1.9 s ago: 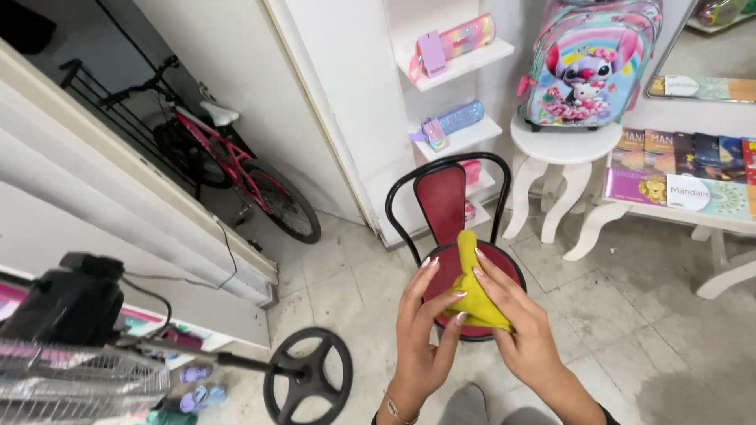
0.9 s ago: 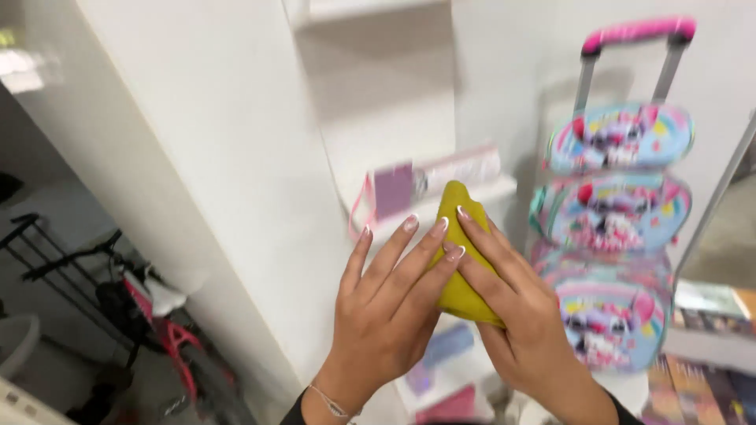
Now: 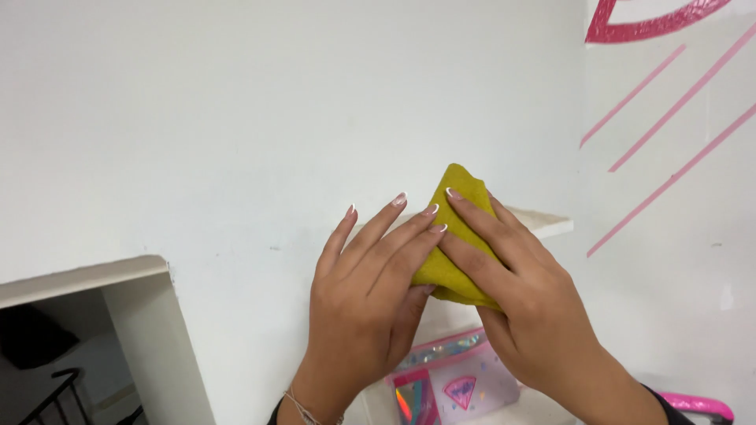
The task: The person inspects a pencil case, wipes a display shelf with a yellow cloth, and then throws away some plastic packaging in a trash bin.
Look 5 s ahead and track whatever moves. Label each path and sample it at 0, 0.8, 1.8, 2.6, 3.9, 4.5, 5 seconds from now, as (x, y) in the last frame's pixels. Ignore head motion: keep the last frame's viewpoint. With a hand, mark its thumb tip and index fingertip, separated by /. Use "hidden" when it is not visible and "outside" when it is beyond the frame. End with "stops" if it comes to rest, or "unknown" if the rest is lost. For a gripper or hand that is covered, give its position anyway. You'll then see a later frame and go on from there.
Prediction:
yellow cloth: (458, 240) (420, 215) (464, 218) (454, 213) (435, 226) (454, 233) (460, 239)
left hand: (426, 279)/(440, 235) (398, 191)/(413, 164) (374, 178)/(401, 171) (353, 177)/(381, 168) (381, 221)/(378, 258) (389, 226)/(404, 251) (389, 218)/(393, 183)
right hand: (488, 278)/(440, 236) (444, 209)/(409, 198) (481, 217)/(448, 240) (425, 223)/(412, 232) (404, 261)/(368, 252) (448, 258)/(413, 253) (435, 266)/(398, 261)

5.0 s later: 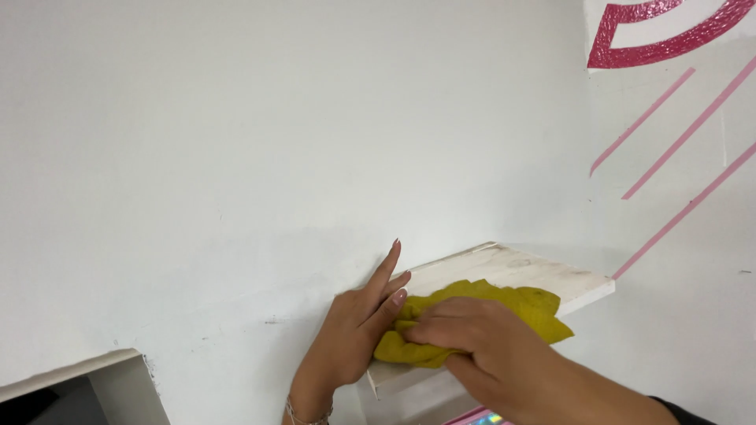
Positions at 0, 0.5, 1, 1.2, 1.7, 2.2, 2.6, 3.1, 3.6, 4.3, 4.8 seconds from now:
yellow cloth: (484, 309) (485, 310) (513, 284) (492, 270) (433, 285) (427, 313) (430, 320) (422, 286) (394, 313) (424, 273) (395, 285)
left hand: (401, 290)/(398, 240) (392, 287)/(402, 241) (415, 311)/(400, 240) (418, 316)/(409, 248) (344, 309)/(337, 249) (334, 317)/(344, 265) (337, 323)/(357, 273) (345, 319)/(360, 273) (356, 320)/(350, 273) (366, 321)/(376, 254) (353, 320)/(335, 257)
right hand: (458, 342)/(416, 339) (442, 344)/(406, 343) (482, 323)/(436, 322) (528, 265)/(482, 265) (459, 289)/(411, 293) (439, 327)/(378, 339) (463, 331)/(398, 361) (410, 274)/(392, 250) (413, 318)/(377, 320) (431, 282)/(413, 262) (413, 293)/(389, 292)

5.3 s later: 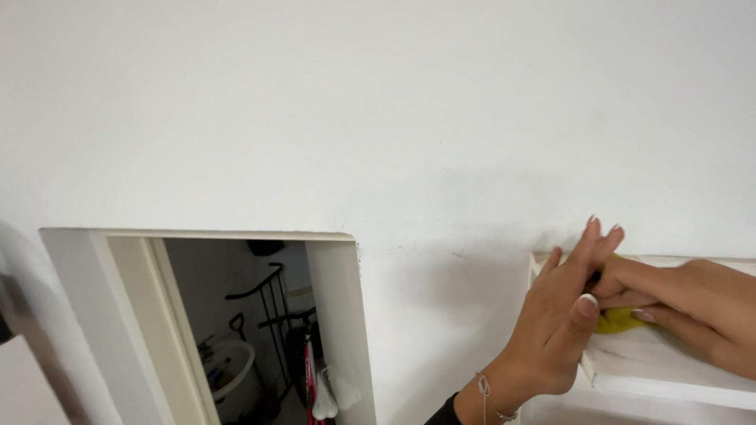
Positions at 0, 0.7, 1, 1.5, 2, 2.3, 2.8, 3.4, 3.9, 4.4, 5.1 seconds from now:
yellow cloth: (620, 319) (698, 275) (645, 298) (657, 333) (629, 333) outside (744, 276) outside (635, 318) outside outside
left hand: (588, 298)/(610, 227) (596, 293)/(611, 220) (600, 291)/(607, 218) (594, 291)/(641, 241) (596, 286)/(627, 237) (603, 290)/(636, 237) (593, 285)/(587, 218) (582, 313)/(604, 226) (578, 304)/(589, 222) (577, 319)/(620, 242) (576, 318)/(622, 245)
right hand: (639, 308)/(605, 309) (732, 303)/(674, 296) (663, 322)/(650, 313) (701, 365)/(624, 352) (754, 393)/(637, 381) outside outside/(733, 259) (689, 263)/(678, 225) (621, 278)/(629, 295) outside outside

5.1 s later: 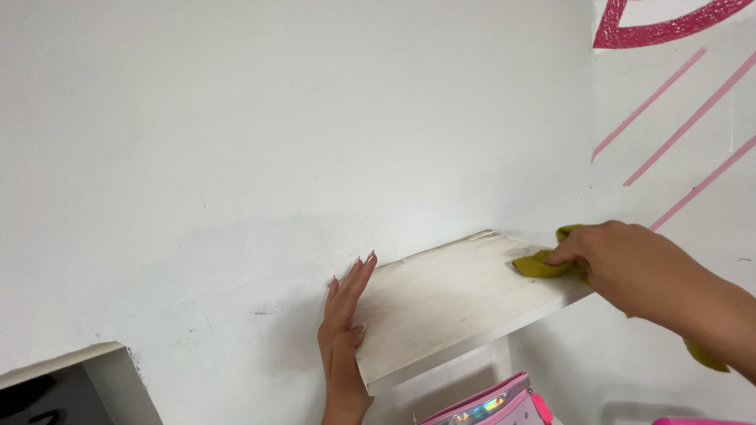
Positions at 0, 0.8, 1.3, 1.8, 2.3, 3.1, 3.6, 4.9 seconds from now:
yellow cloth: (553, 260) (545, 251) (381, 327) (390, 325) (407, 347) (505, 302) (421, 309) (409, 303)
left hand: (356, 338)/(374, 262) (361, 336)/(384, 266) (359, 323)/(373, 260) (353, 328)/(372, 268) (355, 331)/(375, 272) (328, 332)/(319, 270) (345, 333)/(309, 272) (359, 314)/(404, 296)
right hand: (608, 261)/(553, 268) (578, 283)/(545, 299) (455, 336)/(383, 354) (468, 337)/(399, 349) (447, 339)/(399, 364) (471, 277)/(438, 289) (392, 287)/(367, 312) (451, 295)/(412, 310)

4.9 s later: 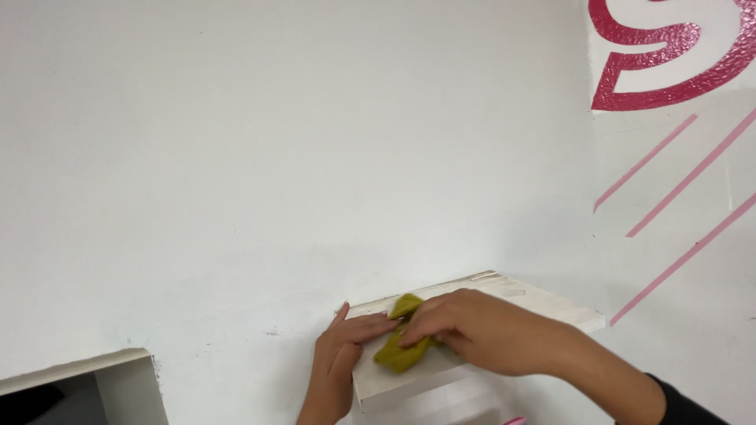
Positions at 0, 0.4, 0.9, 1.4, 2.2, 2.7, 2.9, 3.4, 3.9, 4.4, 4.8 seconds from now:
yellow cloth: (405, 336) (480, 298) (512, 307) (593, 279) (557, 304) (523, 281) (513, 274) (439, 337) (527, 309) outside outside
left hand: (357, 343)/(401, 329) (432, 332)/(434, 305) (454, 353)/(466, 317) (438, 333)/(444, 318) (438, 321)/(431, 284) (442, 321)/(424, 269) (435, 307)/(414, 265) (426, 309)/(450, 284) (427, 388)/(443, 364) outside outside
right hand: (445, 331)/(408, 343) (502, 300)/(495, 307) (532, 316)/(514, 323) (632, 279)/(600, 293) (589, 313)/(580, 320) (524, 271)/(517, 281) (531, 276)/(528, 284) (521, 365)/(440, 350) (555, 376)/(509, 338) outside outside

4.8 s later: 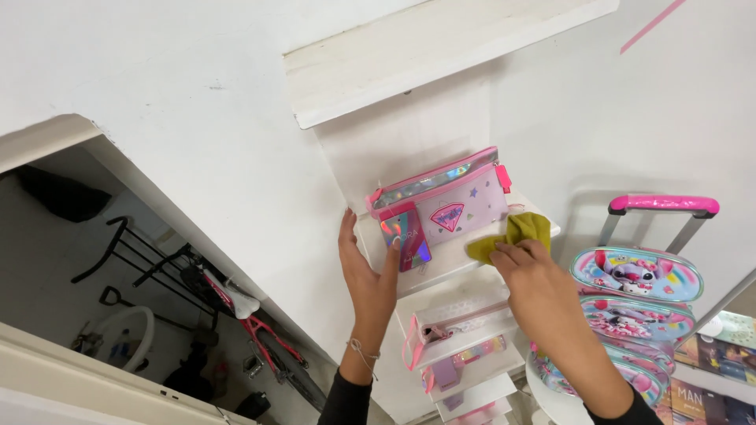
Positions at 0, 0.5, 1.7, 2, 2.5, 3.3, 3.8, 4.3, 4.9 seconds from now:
yellow cloth: (517, 236) (539, 222) (501, 255) (504, 256) (503, 254) (490, 263) (553, 266) (528, 311) (510, 304)
pink pencil case with holographic strip and diamond logo: (441, 213) (423, 205) (453, 216) (452, 213) (445, 207) stops
left hand: (397, 241)/(354, 216) (381, 203)/(376, 212) (413, 236)/(395, 218) (412, 222)/(401, 235) (413, 212)/(405, 209) (384, 231)/(358, 211) (397, 300)/(387, 288) (410, 297)/(408, 278) (409, 290)/(410, 279)
right hand: (529, 271)/(499, 259) (527, 263)/(509, 251) (496, 265)/(474, 243) (496, 269)/(474, 244) (495, 272)/(472, 244) (479, 286)/(460, 254) (553, 277)/(543, 242) (532, 315)/(522, 272) (509, 300)/(494, 251)

